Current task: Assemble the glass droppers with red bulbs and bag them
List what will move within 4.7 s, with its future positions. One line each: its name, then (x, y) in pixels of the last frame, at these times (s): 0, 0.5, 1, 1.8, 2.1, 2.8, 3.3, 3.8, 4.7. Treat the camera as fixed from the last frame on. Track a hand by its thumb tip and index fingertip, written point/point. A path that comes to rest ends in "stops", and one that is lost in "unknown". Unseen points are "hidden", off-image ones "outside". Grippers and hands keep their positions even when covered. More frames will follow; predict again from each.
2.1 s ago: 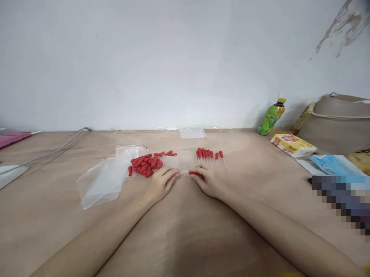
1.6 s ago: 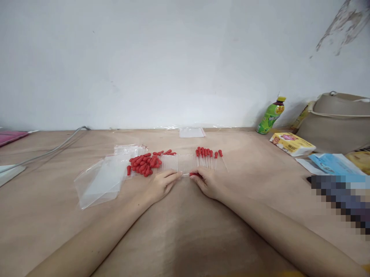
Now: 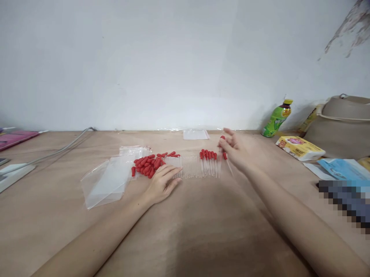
red rubber bulb: (223, 139) (224, 156) hidden hidden hidden (223, 158) stops
clear glass dropper tube: (227, 152) (230, 166) hidden hidden hidden hidden hidden hidden hidden
red rubber bulb: hidden hidden hidden hidden hidden (158, 163) (180, 185) (180, 185) (185, 187)
clear glass dropper tube: hidden hidden hidden hidden (218, 154) (200, 174) (202, 175) (198, 179) (195, 185)
left hand: (179, 179)/(184, 168) (180, 179)/(185, 172) (179, 179)/(185, 174) (175, 173)/(176, 172) (162, 161)/(160, 159) (162, 159)/(161, 161) (175, 184)/(180, 185) (181, 185)/(182, 185) (187, 187)/(189, 189)
right hand: (219, 142)/(221, 133) (225, 152)/(227, 151) (221, 163)/(225, 163) (220, 163)/(223, 165) (218, 155)/(218, 159) (203, 177)/(201, 176) (206, 178)/(201, 174) (204, 182)/(199, 180) (199, 186)/(193, 186)

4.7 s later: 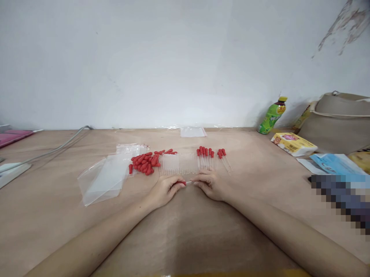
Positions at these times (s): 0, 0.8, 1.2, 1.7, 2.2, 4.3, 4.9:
red rubber bulb: (182, 183) (182, 186) (182, 185) (219, 143) (228, 152) stops
clear glass dropper tube: (192, 182) (191, 185) (191, 185) (226, 155) (233, 163) hidden hidden
left hand: (184, 184)/(186, 185) (185, 188)/(187, 187) (185, 188)/(186, 187) (181, 181)/(184, 170) (181, 181)/(185, 175) (169, 149)/(171, 150) (174, 149)/(176, 150)
right hand: (196, 182)/(190, 183) (192, 184)/(193, 189) (192, 185)/(194, 191) (220, 152)/(223, 157) (224, 156)/(230, 160) (215, 162)/(216, 165) (216, 157)/(217, 159)

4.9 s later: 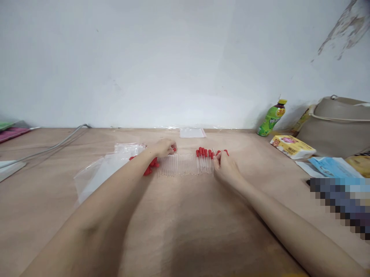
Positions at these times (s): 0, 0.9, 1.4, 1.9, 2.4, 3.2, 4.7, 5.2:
red rubber bulb: (173, 148) (177, 176) (177, 175) (180, 184) (180, 181) (179, 187) (225, 154) hidden
clear glass dropper tube: (214, 154) (189, 177) (189, 176) (191, 183) (190, 181) (188, 186) (230, 165) hidden
left hand: (173, 150)/(175, 150) (178, 180)/(175, 174) (178, 178)/(180, 174) (181, 184)/(184, 186) (181, 184)/(184, 181) (184, 189)/(185, 188) (177, 183)/(181, 174) (177, 183)/(181, 177)
right hand: (215, 158)/(216, 160) (197, 180)/(191, 178) (196, 180)/(191, 178) (195, 183)/(190, 182) (195, 182)/(194, 183) (190, 186)/(190, 189) (227, 158)/(226, 159) (213, 162)/(213, 164)

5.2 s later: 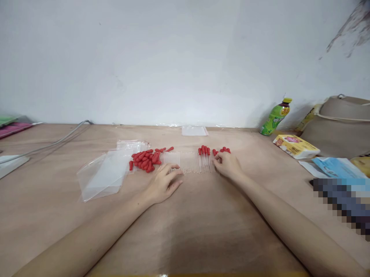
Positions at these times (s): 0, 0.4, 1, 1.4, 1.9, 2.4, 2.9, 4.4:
red rubber bulb: (171, 148) (171, 148) (173, 147) (175, 151) (179, 173) (181, 174) (183, 178) (184, 178)
clear glass dropper tube: hidden hidden (215, 149) (198, 167) (192, 172) (192, 175) (193, 177) (193, 179)
left hand: (179, 181)/(183, 174) (173, 168)/(172, 163) (175, 149)/(175, 146) (175, 149)/(179, 149) (179, 176)/(182, 170) (182, 176)/(185, 174) (186, 180)/(187, 178) (185, 181)/(188, 174)
right hand: (215, 160)/(216, 162) (216, 163)/(218, 167) (218, 155)/(217, 156) (206, 171)/(199, 169) (200, 174)/(195, 172) (198, 177)/(192, 174) (198, 179)/(194, 177) (196, 178)/(197, 180)

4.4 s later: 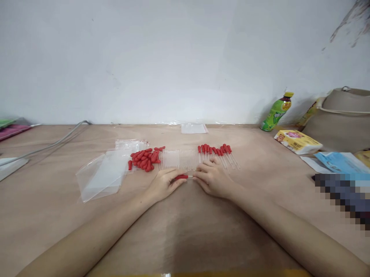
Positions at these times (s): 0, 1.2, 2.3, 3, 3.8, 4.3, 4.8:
red rubber bulb: (162, 148) (162, 148) (171, 143) (179, 172) (183, 179) (180, 174) (182, 179)
clear glass dropper tube: hidden hidden (214, 156) (192, 172) (192, 179) (193, 175) (194, 178)
left hand: (185, 179)/(187, 172) (167, 161)/(167, 159) (171, 146)/(168, 147) (179, 174)/(181, 172) (184, 181)/(187, 181) (183, 177)/(184, 173) (186, 181)/(187, 179)
right hand: (196, 177)/(197, 178) (214, 158)/(217, 162) (216, 156)/(219, 158) (199, 176)/(195, 175) (198, 178)/(194, 180) (200, 175)/(197, 176) (199, 177)/(197, 180)

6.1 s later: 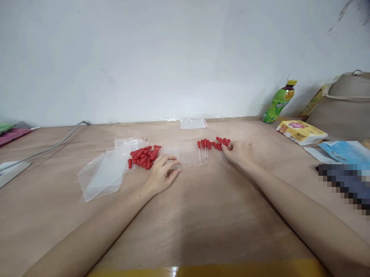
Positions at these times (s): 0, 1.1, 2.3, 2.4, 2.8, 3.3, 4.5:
red rubber bulb: (157, 147) (157, 147) (158, 146) (157, 146) (161, 135) (177, 170) (182, 177)
clear glass dropper tube: hidden hidden (213, 157) (212, 157) (206, 152) (192, 169) (193, 176)
left hand: (179, 170)/(181, 164) (179, 170)/(181, 167) (157, 144)/(158, 146) (159, 143)/(157, 145) (159, 139)/(162, 136) (178, 172)/(179, 169) (185, 180)/(187, 179)
right hand: (224, 147)/(229, 154) (213, 153)/(212, 155) (215, 159)/(218, 163) (216, 159)/(218, 164) (210, 156)/(208, 156) (200, 171)/(197, 172) (199, 175)/(197, 178)

